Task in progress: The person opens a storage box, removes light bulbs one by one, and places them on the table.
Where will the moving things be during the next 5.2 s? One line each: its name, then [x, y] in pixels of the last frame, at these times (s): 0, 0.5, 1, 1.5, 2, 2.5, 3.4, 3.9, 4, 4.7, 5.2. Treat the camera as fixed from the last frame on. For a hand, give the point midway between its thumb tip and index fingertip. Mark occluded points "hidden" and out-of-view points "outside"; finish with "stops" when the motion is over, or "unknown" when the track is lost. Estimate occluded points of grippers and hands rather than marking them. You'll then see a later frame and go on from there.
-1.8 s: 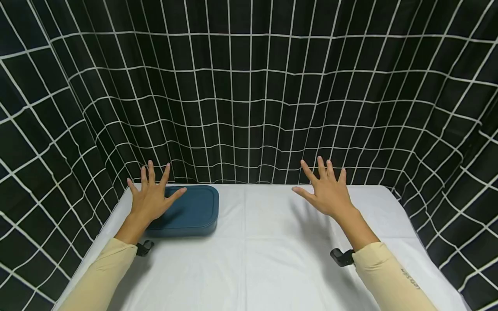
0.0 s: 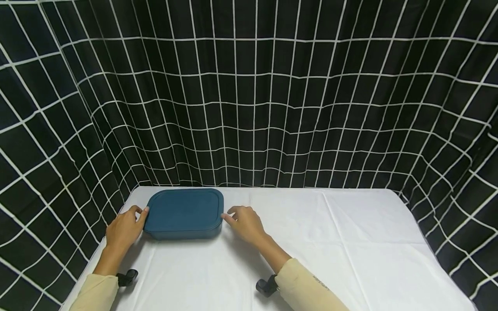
dark blue box lid: [185, 210] [185, 210] [187, 209] [190, 210] [191, 207] [201, 211] [220, 234] [229, 250] [231, 253] [231, 272] [232, 279]
left hand: [165, 205] [166, 209] [168, 209] [170, 208] [169, 204] [178, 210] [192, 230] [199, 246] [200, 250] [201, 268] [203, 277]
right hand: [238, 208] [234, 211] [235, 214] [238, 214] [240, 213] [253, 217] [274, 241] [284, 256] [285, 259] [286, 279] [287, 285]

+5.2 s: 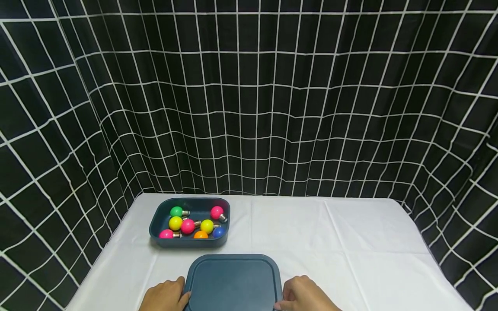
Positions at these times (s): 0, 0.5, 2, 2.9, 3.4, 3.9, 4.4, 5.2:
left hand: [204, 284] [202, 287] [176, 200] [176, 208] stops
right hand: [288, 293] [283, 301] [242, 222] [229, 216] [223, 215] [219, 217] stops

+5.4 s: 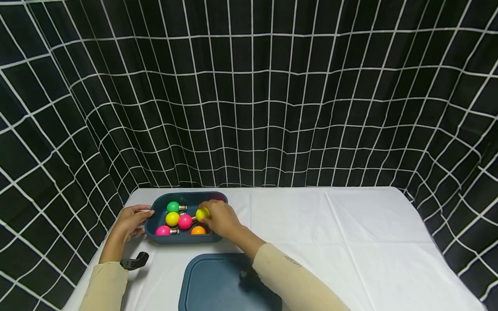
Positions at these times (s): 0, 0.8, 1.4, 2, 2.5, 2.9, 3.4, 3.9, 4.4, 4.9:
yellow light bulb: [202, 214] [215, 209] [230, 206] [246, 203] [251, 205] [252, 209] stops
right hand: [216, 209] [227, 204] [243, 200] [256, 197] [261, 198] [261, 201] stops

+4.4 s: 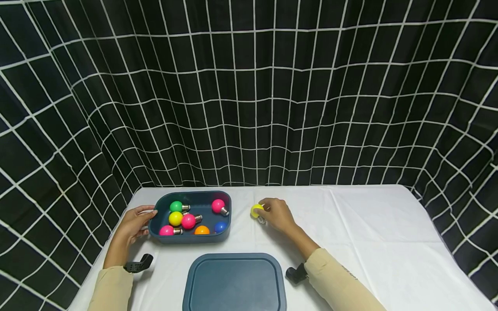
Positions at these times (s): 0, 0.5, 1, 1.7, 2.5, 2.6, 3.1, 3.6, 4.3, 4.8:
right hand: [267, 202] [268, 202] [266, 201] [256, 199] [225, 214] [222, 216] [218, 220] stops

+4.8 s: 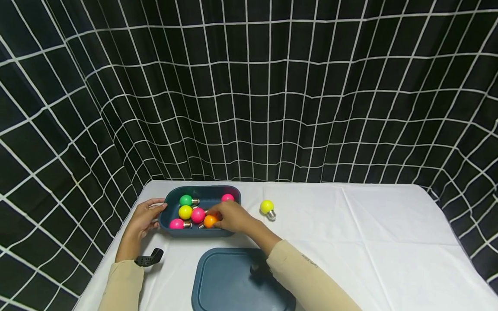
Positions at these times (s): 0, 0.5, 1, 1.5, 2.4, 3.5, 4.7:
orange light bulb: [210, 221] [216, 216] [231, 213] [242, 208] [262, 199] [282, 198] [284, 206]
right hand: [224, 214] [230, 209] [243, 206] [254, 202] [273, 194] [291, 193] [295, 199]

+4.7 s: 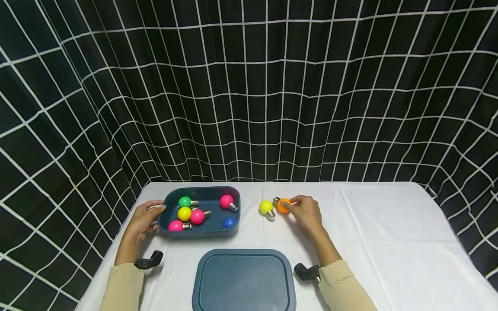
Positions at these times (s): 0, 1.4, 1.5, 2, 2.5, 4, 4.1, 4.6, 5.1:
right hand: [294, 199] [293, 199] [295, 196] [290, 189] [265, 194] [211, 206] [210, 207] [211, 208] [214, 211]

